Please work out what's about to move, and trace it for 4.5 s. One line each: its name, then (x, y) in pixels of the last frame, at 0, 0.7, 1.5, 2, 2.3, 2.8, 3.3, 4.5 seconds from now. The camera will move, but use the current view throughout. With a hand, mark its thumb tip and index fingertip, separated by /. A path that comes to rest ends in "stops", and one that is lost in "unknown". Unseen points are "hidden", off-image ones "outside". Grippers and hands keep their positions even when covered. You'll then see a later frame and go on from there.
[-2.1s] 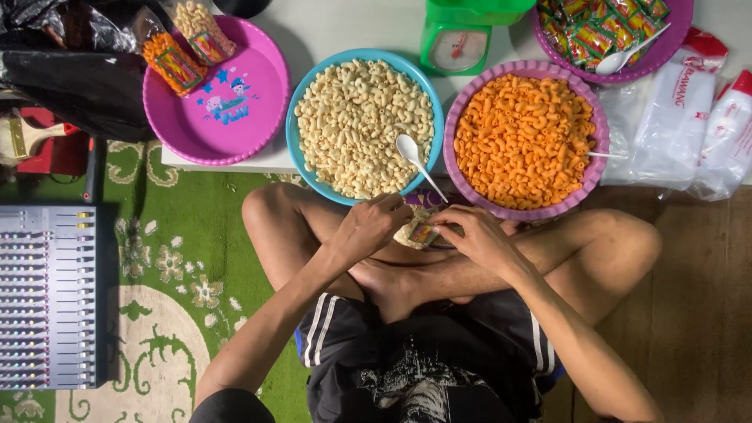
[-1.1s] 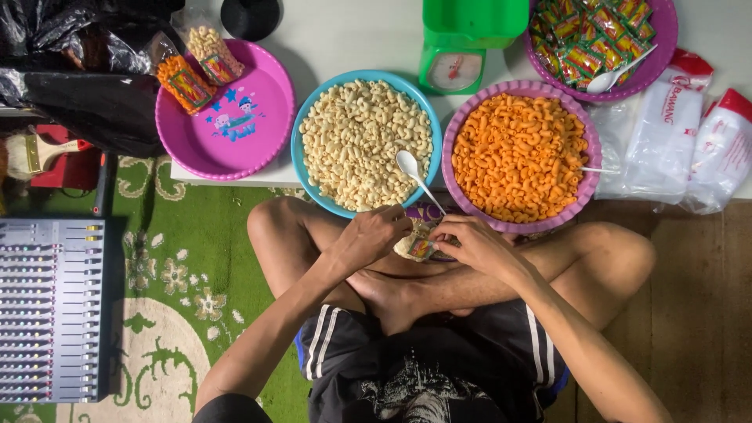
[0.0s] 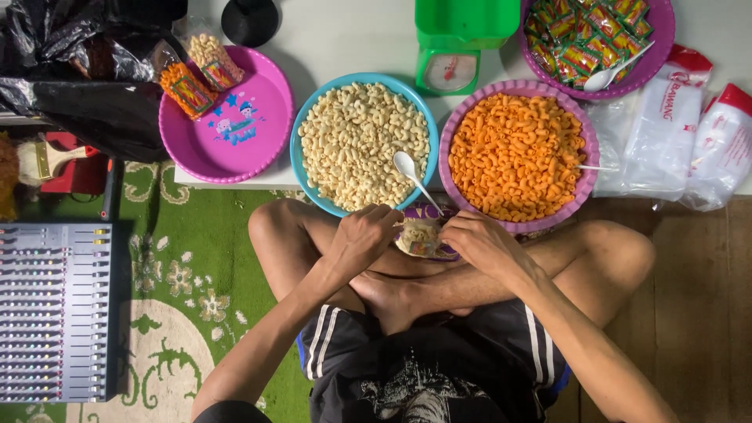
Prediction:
clear bag of pale macaroni snacks with a sauce sachet: (419, 239) (420, 239) (418, 235) (407, 239) (415, 243) (420, 236) (426, 118) outside
left hand: (400, 227)/(395, 221) (412, 239)/(401, 221) (414, 257)/(403, 235) (424, 261)/(398, 226) (427, 280)/(399, 237) (419, 273)/(401, 232) (403, 150)/(404, 104) outside
right hand: (446, 238)/(450, 241) (445, 244)/(450, 248) (460, 236)/(460, 219) (425, 286)/(431, 251) (446, 279)/(435, 244) (445, 268)/(436, 236) (462, 159)/(447, 119) outside

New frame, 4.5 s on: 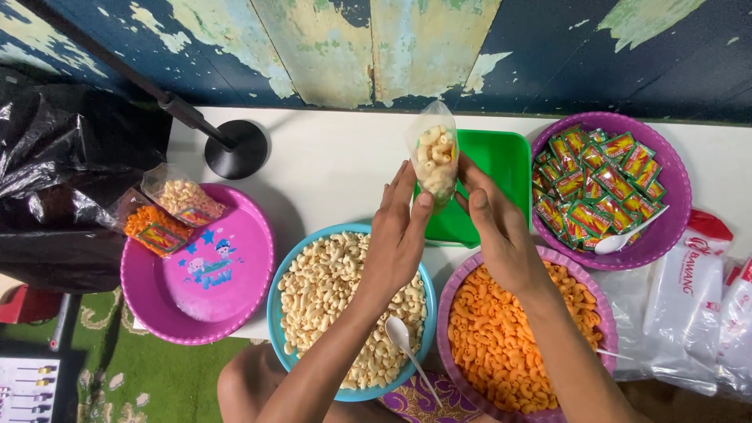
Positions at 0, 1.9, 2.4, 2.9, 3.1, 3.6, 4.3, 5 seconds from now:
clear bag of pale macaroni snacks with a sauce sachet: (435, 159) (428, 158) (428, 158) (428, 158) (428, 158) (428, 158) (428, 158) (401, 198)
right hand: (471, 189)/(451, 149) outside outside outside outside outside (477, 199)/(475, 155) (519, 313)/(445, 230)

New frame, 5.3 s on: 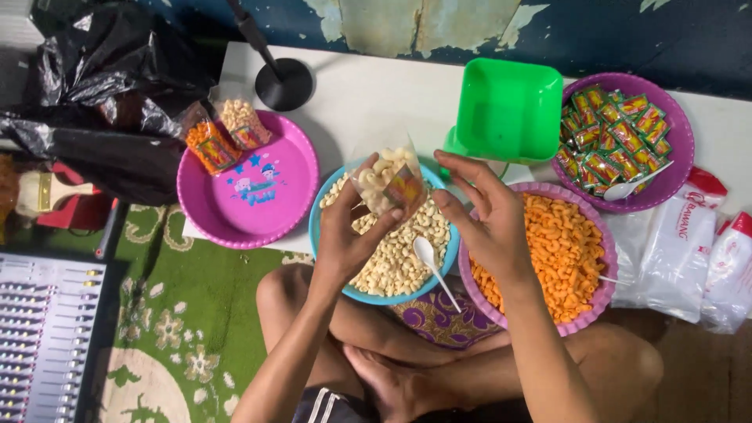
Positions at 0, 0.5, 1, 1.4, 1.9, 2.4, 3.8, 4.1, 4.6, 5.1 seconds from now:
clear bag of pale macaroni snacks with a sauce sachet: (390, 184) (331, 223) (287, 185) (273, 141) (286, 131) (287, 134) (276, 130) stops
left hand: (406, 215)/(377, 161) (326, 259)/(311, 213) (271, 210)/(248, 181) (253, 163)/(234, 140) (266, 149)/(251, 129) (266, 151)/(249, 131) (246, 193)/(247, 175) (309, 279)/(312, 233) (417, 362)/(423, 310) (528, 362)/(533, 322)
right hand: (430, 197)/(432, 158) (346, 250)/(339, 225) (290, 215)/(297, 191) (271, 176)/(279, 154) (287, 157)/(299, 141) (291, 157)/(309, 143) (292, 186)/(305, 160) (315, 275)/(325, 244) (429, 382)/(416, 340) outside/(496, 375)

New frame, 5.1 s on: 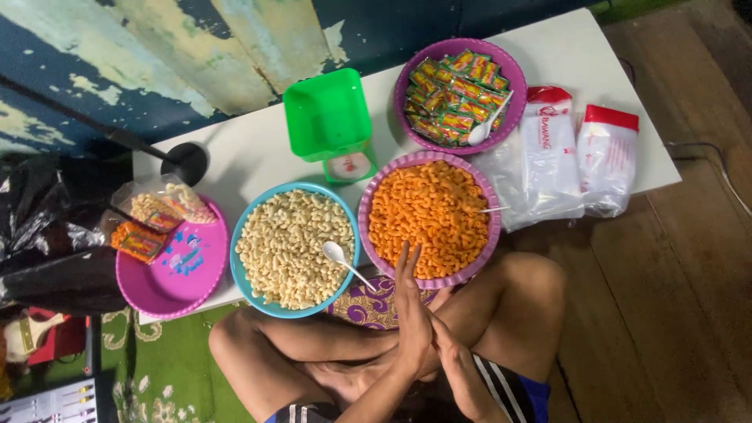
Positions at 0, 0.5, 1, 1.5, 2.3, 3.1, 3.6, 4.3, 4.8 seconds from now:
small empty clear plastic bag: hidden (498, 167) (498, 167) (498, 167) (508, 156) (461, 152) (434, 281) (352, 363) (361, 335)
left hand: (412, 281)/(421, 249) (518, 217)/(514, 209) (523, 211)/(520, 195) (526, 200)/(527, 186) (521, 138)/(518, 146) (470, 135)/(469, 143) (444, 266)/(448, 269) (356, 329)/(347, 325) (357, 355)/(343, 354)
right hand: (453, 343)/(419, 307) (556, 217)/(553, 208) (534, 208)/(533, 204) (549, 189)/(546, 185) (526, 210)/(544, 206) (547, 193)/(543, 183) (477, 248)/(457, 220) (373, 379)/(370, 332) (360, 360)/(352, 352)

